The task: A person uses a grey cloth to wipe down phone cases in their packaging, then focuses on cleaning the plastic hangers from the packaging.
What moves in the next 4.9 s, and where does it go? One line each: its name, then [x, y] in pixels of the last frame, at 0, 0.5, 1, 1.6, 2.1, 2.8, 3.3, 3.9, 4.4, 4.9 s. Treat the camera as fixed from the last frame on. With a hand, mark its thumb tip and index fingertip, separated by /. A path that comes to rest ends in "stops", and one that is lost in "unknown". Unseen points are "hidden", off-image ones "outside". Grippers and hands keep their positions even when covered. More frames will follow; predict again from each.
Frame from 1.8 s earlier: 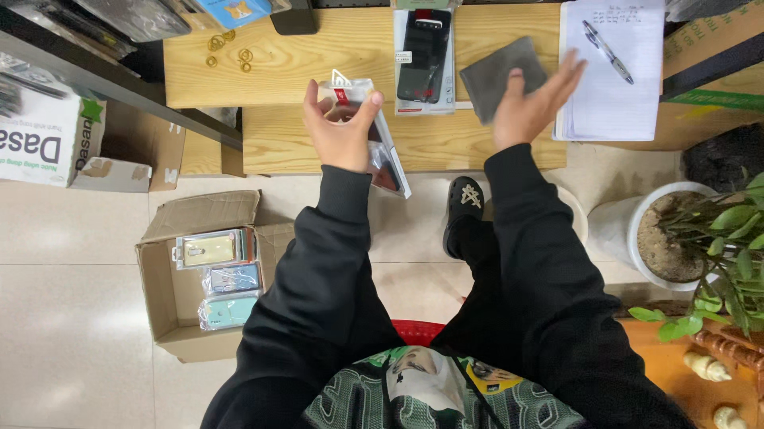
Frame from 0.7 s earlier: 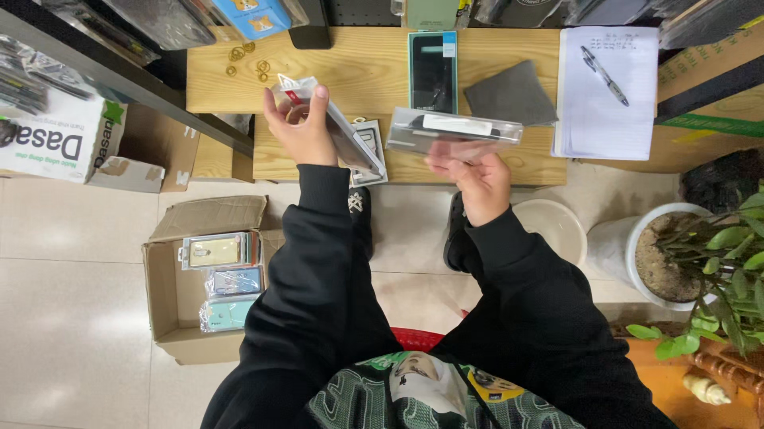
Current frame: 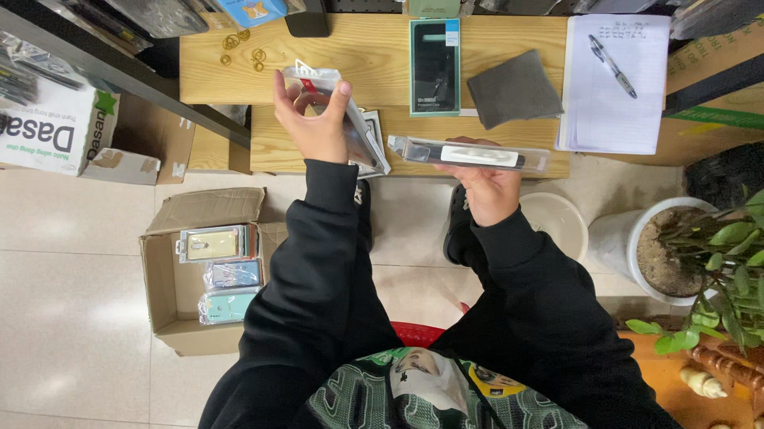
black phone case in clear packaging: [469, 154] [451, 125] [432, 74] [446, 67] stops
phone case package with white printed back: [355, 127] [355, 128] [364, 133] [402, 162] [416, 191] [425, 196] [418, 198] [442, 200] [456, 197] [458, 191]
white plastic hanger: [304, 70] [302, 69] [323, 73] [401, 94] [447, 122] [452, 132] [450, 135] [463, 130] [456, 155] [460, 159]
left hand: [346, 92]/[278, 79] [342, 89]/[276, 80] [362, 102]/[296, 76] [348, 118]/[407, 89] [420, 118]/[464, 123] [407, 122]/[470, 127] [406, 128]/[466, 133] [420, 129]/[484, 122] [451, 182]/[471, 120] [462, 203]/[459, 135]
right hand: [456, 170]/[460, 154] [454, 160]/[454, 160] [458, 114]/[456, 111] [461, 117]/[468, 109] [456, 158]/[452, 132] [472, 159]/[454, 160] [472, 162]/[450, 158] [497, 142]/[486, 141] [479, 139]/[476, 137] [471, 160]/[478, 139]

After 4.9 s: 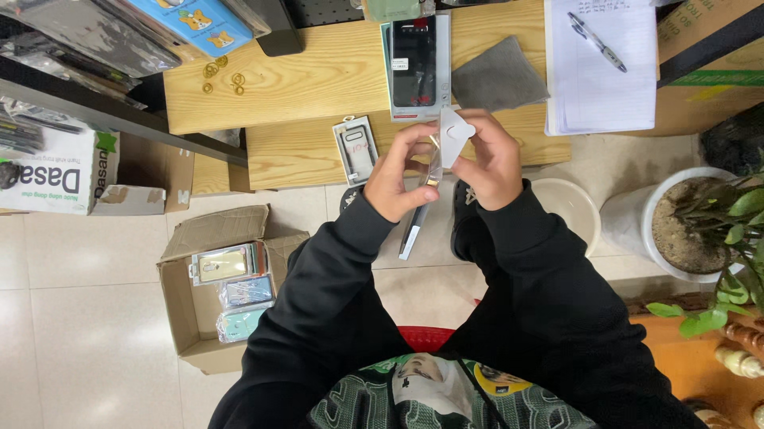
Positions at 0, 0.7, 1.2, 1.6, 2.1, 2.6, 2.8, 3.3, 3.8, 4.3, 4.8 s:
grey cloth: [499, 77] [499, 77] [499, 77] [499, 77] [499, 77] [499, 77] [499, 77] [499, 77] [498, 78] [492, 114] [420, 157]
phone case package with white printed back: [426, 194] [427, 180] [376, 156] [352, 138] [329, 98] [326, 83] stops
white plastic hanger: [433, 160] [437, 158] [470, 168] [486, 172] [481, 150] [466, 173] [461, 175] [424, 149] [419, 161] [416, 146] [417, 148]
left hand: [440, 204]/[433, 135] [445, 209]/[440, 126] [358, 134]/[356, 92] [291, 103]/[331, 86] [292, 122]/[302, 128] [363, 125]/[368, 116] [416, 166]/[421, 167] [422, 159]/[424, 161] [411, 166]/[417, 173] [413, 152]/[412, 160] [412, 156]/[413, 160]
right hand: [443, 160]/[449, 137] [454, 154]/[463, 134] [472, 201]/[488, 158] [510, 201]/[495, 151] [518, 166]/[480, 136] [492, 195]/[466, 143] [485, 197]/[466, 140] [459, 147]/[468, 96] [515, 83]/[514, 95] [503, 109]/[511, 100] [441, 188]/[437, 154]

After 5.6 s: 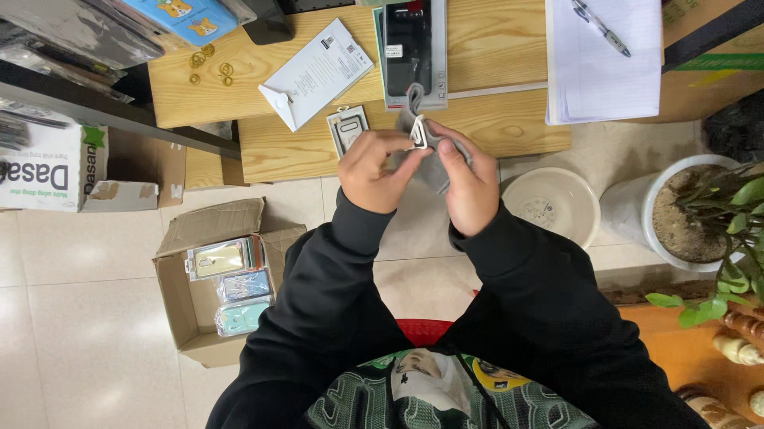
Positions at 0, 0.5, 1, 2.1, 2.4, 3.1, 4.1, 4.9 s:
grey cloth: [430, 161] [443, 151] [452, 164] [438, 173] [443, 174] [440, 163] [430, 159] [443, 174]
white plastic hanger: [419, 132] [415, 139] [435, 154] [425, 158] [432, 162] [422, 151] [415, 149] [385, 164]
left hand: [426, 148]/[415, 144] [422, 153]/[409, 130] [444, 181]/[433, 137] [443, 181]/[420, 139] [453, 186]/[427, 145] [439, 184]/[422, 146] [425, 167]/[413, 133] [431, 167]/[421, 167]
right hand: [443, 143]/[432, 126] [522, 123]/[446, 128] [441, 149]/[444, 125] [439, 171]/[439, 111] [441, 163]/[439, 113] [431, 170]/[441, 130] [432, 164]/[437, 138] [477, 160]/[451, 136]

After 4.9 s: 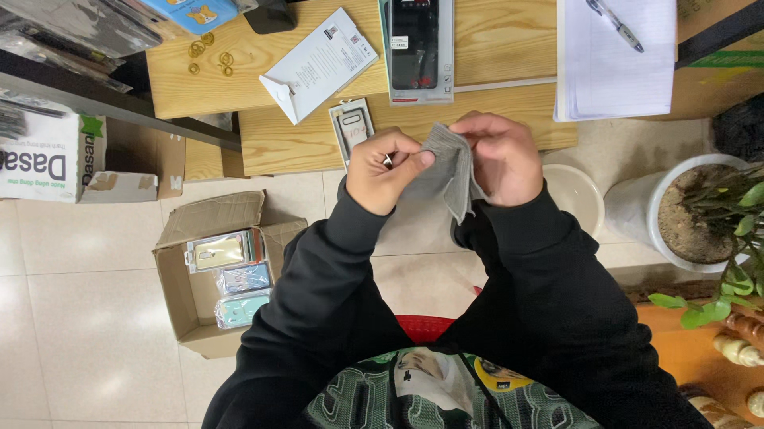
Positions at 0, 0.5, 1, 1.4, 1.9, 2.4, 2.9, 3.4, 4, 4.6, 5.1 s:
grey cloth: [448, 170] [439, 180] [453, 192] [462, 183] [459, 175] [452, 178] [462, 199] [460, 200] [454, 201] [440, 204] [448, 207]
white plastic hanger: [388, 160] [382, 151] [431, 138] [442, 145] [428, 143] [424, 138] [437, 152] [436, 157] [440, 162] [434, 157] [443, 165]
left hand: [435, 163]/[425, 163] [380, 140]/[389, 134] [427, 148]/[424, 136] [449, 173]/[441, 146] [423, 155]/[429, 143] [419, 154]/[425, 139] [449, 179]/[436, 149] [450, 178]/[435, 148] [453, 183]/[440, 155] [447, 178]/[433, 151] [458, 181]/[442, 165]
right hand: [483, 157]/[456, 131] [442, 141]/[436, 145] [431, 150]/[431, 138] [454, 139]/[451, 137] [464, 154]/[457, 118] [462, 146]/[460, 127] [446, 163]/[454, 134] [448, 160]/[455, 145] [454, 164]/[464, 138] [445, 158]/[442, 160] [447, 155]/[445, 164]

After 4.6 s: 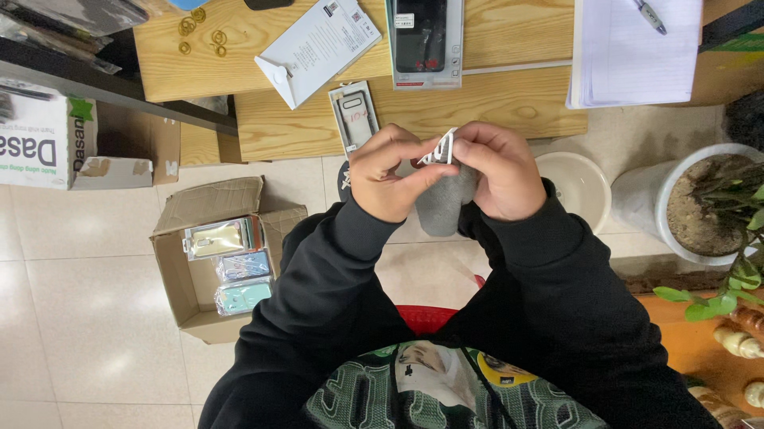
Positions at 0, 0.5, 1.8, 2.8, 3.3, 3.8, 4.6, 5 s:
grey cloth: [444, 199] [453, 203] [447, 189] [449, 182] [449, 192] [453, 190] [450, 161] [455, 151]
white plastic hanger: [439, 150] [449, 159] [448, 156] [436, 144] [446, 153] [449, 152] [423, 134] [422, 130]
left hand: [453, 173]/[438, 144] [464, 176]/[448, 159] [464, 179]/[444, 158] [453, 164]/[435, 152] [461, 176]/[441, 161] [462, 170]/[442, 166] [440, 157]/[419, 115] [430, 151]/[423, 119]
right hand: [451, 151]/[448, 153] [454, 148]/[451, 157] [459, 150]/[464, 154] [445, 149]/[452, 148] [454, 145]/[465, 154] [458, 141]/[463, 153] [450, 138]/[455, 131] [455, 140]/[457, 134]

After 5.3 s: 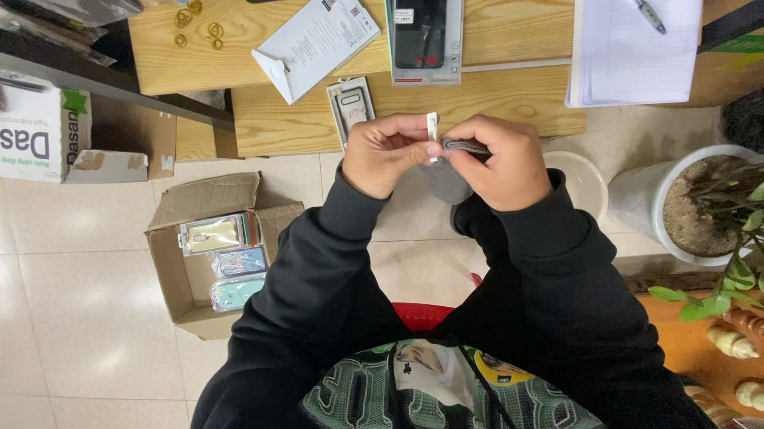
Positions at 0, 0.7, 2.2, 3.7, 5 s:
left hand: [445, 156]/[437, 129] [450, 155]/[441, 135] [432, 156]/[428, 127] [440, 155]/[430, 125] [428, 135]/[423, 124]
right hand: [450, 149]/[447, 144] [449, 156]/[452, 146] [447, 174]/[448, 169] [440, 155]/[442, 147] [440, 148]/[428, 148]

